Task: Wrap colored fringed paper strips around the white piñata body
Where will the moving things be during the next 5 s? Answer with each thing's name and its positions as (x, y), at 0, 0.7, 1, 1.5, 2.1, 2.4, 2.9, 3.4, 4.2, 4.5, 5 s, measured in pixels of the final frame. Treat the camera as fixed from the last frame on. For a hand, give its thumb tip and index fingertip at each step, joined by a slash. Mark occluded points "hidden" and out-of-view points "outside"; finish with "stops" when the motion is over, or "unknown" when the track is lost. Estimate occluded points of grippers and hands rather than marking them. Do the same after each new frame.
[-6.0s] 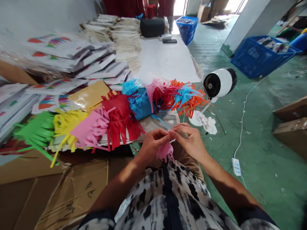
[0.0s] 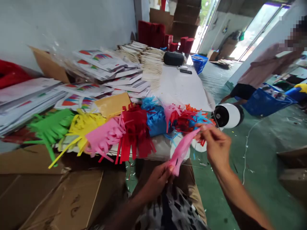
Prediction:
pink fringed paper tassel: (183, 149) (167, 111) stops
yellow fringed paper strip: (82, 128) (82, 128) (82, 128) (82, 128) (82, 128) (82, 128) (82, 128) (79, 128) (68, 130) (65, 125) (35, 122)
left hand: (174, 166)/(175, 175) (69, 139)/(74, 140) (53, 121)/(54, 118) (78, 133)/(82, 131) (84, 132)/(82, 132) (86, 132)/(83, 132) (87, 134)/(86, 132) (85, 134)/(88, 134) (66, 131)/(64, 127) (68, 132)/(62, 126) (16, 117)/(7, 107)
right hand: (204, 129)/(199, 126) (166, 129)/(161, 125) (171, 148)/(163, 143) (167, 161)/(158, 157) outside (213, 160)/(214, 156) (214, 152)/(218, 152) (89, 127)/(90, 127) (69, 117)/(73, 119) (56, 105)/(59, 107) (16, 89)/(19, 94)

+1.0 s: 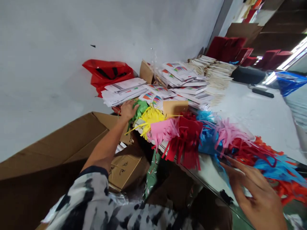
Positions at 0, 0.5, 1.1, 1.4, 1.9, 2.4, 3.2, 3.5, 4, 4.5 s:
yellow fringed paper strip: (151, 118) (151, 118) (151, 118) (151, 118) (151, 118) (149, 117) (147, 116) (149, 112) (146, 107) (173, 150)
left hand: (139, 106)/(139, 104) (149, 120)/(150, 119) (150, 120)/(148, 119) (150, 121)/(148, 120) (151, 123)/(150, 121) (151, 122)/(151, 123) (146, 116)/(145, 113) (147, 117)/(145, 112) (141, 102)/(139, 95) (174, 133)/(168, 132)
right hand: (232, 179)/(223, 167) (226, 191)/(214, 180) unknown

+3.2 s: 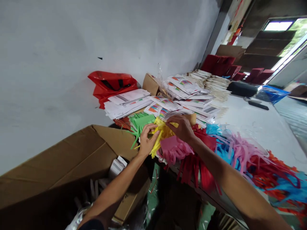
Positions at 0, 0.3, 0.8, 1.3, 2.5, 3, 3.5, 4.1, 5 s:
yellow fringed paper strip: (161, 131) (164, 127) (168, 124) (228, 185) outside outside outside (254, 209) (259, 216)
left hand: (159, 131)/(158, 127) (160, 132)/(157, 126) (162, 118)/(159, 110) (243, 172)/(220, 164) (303, 229)/outside outside/(284, 223) outside (249, 199)/(244, 175) outside/(253, 228)
right hand: (166, 122)/(166, 124) (169, 113)/(168, 115) (177, 104)/(175, 107) outside/(253, 130) outside outside unknown

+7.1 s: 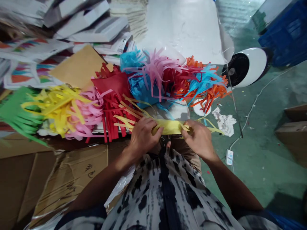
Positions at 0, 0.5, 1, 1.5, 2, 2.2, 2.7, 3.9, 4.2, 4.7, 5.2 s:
yellow fringed paper strip: (171, 128) (171, 127) (173, 127) (175, 126) (178, 127) (176, 126) (170, 126) (176, 125) (177, 124) (179, 123) (176, 123)
left hand: (161, 127)/(158, 131) (161, 125)/(158, 128) (162, 124)/(158, 126) (162, 124)/(158, 125) (173, 144)/(179, 135) (171, 142)/(177, 135) (153, 127)/(153, 122) (168, 125)/(173, 120) (157, 128)/(165, 127) (171, 129)/(175, 127) (168, 124)/(166, 125)
right hand: (184, 129)/(184, 129) (183, 128)/(183, 128) (189, 128)/(190, 124) (185, 142)/(179, 132) (193, 141)/(189, 132) (187, 143)/(182, 132) (184, 137)/(178, 132) (184, 127)/(180, 123) (196, 134)/(189, 128) (189, 131)/(185, 126) (185, 124)/(185, 125)

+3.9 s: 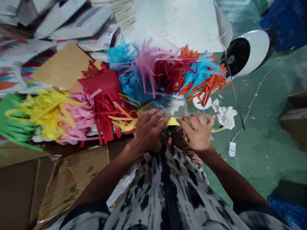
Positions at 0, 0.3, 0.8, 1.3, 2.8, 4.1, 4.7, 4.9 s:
yellow fringed paper strip: (173, 121) (174, 120) (175, 119) (172, 119) (174, 118) (169, 117) (171, 129) (168, 130)
left hand: (165, 123)/(169, 117) (153, 126)/(161, 125) (168, 126)/(172, 123) (164, 121)/(162, 122) (167, 119)/(166, 120) (159, 116)/(162, 114) (164, 135)/(169, 129) (162, 136)/(168, 131)
right hand: (182, 123)/(177, 120) (195, 129)/(187, 124) (187, 127)/(182, 123) (182, 120)/(183, 120) (181, 119)/(178, 117) (183, 117)/(179, 115) (176, 134)/(174, 134) (174, 133)/(171, 132)

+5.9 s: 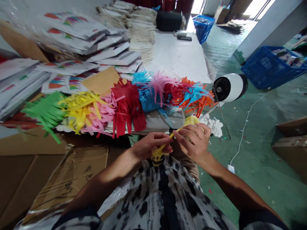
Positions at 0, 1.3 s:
yellow fringed paper strip: (170, 137) (150, 127)
left hand: (172, 139)/(171, 142) (160, 118)/(158, 117)
right hand: (179, 136)/(172, 137) (158, 115)/(154, 111)

